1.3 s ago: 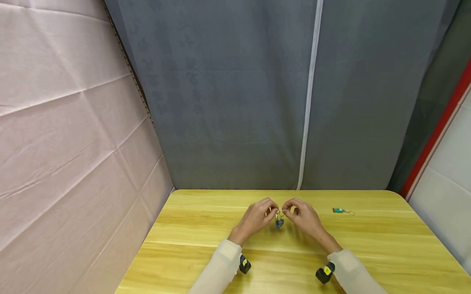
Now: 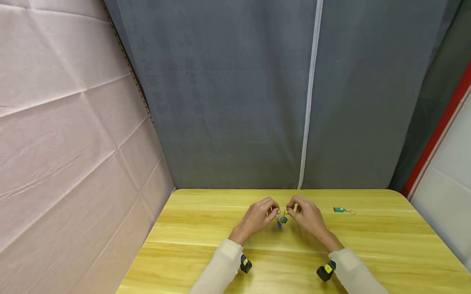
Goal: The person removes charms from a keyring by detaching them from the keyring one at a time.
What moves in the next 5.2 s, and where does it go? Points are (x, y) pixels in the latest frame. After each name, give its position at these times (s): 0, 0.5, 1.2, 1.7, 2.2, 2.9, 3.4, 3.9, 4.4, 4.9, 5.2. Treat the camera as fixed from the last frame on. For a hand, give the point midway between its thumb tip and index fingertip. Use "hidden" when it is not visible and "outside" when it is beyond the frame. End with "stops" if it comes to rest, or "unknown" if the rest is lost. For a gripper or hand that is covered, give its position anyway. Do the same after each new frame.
teal charm with clasp: (283, 220) (289, 214) (300, 212) (311, 213) (318, 214) (332, 216) (340, 217) (345, 216) stops
right hand: (289, 211) (294, 207) (303, 204) (313, 204) (322, 206) (336, 207) (345, 207) (353, 208) (362, 213) (367, 216) (367, 218)

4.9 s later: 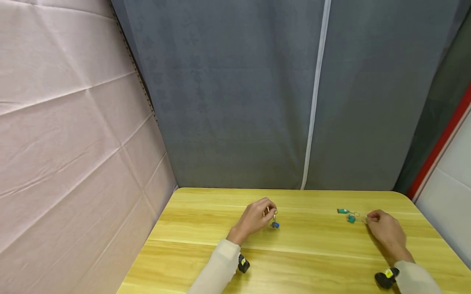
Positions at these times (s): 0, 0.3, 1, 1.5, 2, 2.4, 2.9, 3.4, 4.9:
blue charm with clasp: (275, 225) (274, 223) (278, 225) (277, 224) (279, 224) (281, 224) (283, 222) (285, 221) (284, 225)
right hand: (371, 218) (372, 220) (339, 211) (300, 212) (281, 217) (282, 216) (287, 215) stops

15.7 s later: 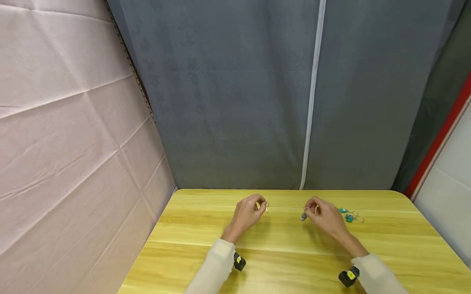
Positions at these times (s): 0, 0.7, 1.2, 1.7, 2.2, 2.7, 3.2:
metal keyring with small key: (266, 207) (260, 206) (254, 205) (248, 207) (243, 210) (236, 212) (231, 211)
blue charm with clasp: (304, 216) (319, 219) (327, 218) (333, 221) (339, 226) (345, 227) (348, 229)
left hand: (266, 205) (259, 203) (254, 203) (248, 205) (242, 209) (234, 211) (229, 212)
right hand: (308, 210) (324, 212) (333, 211) (338, 214) (348, 218) (359, 223) (366, 227)

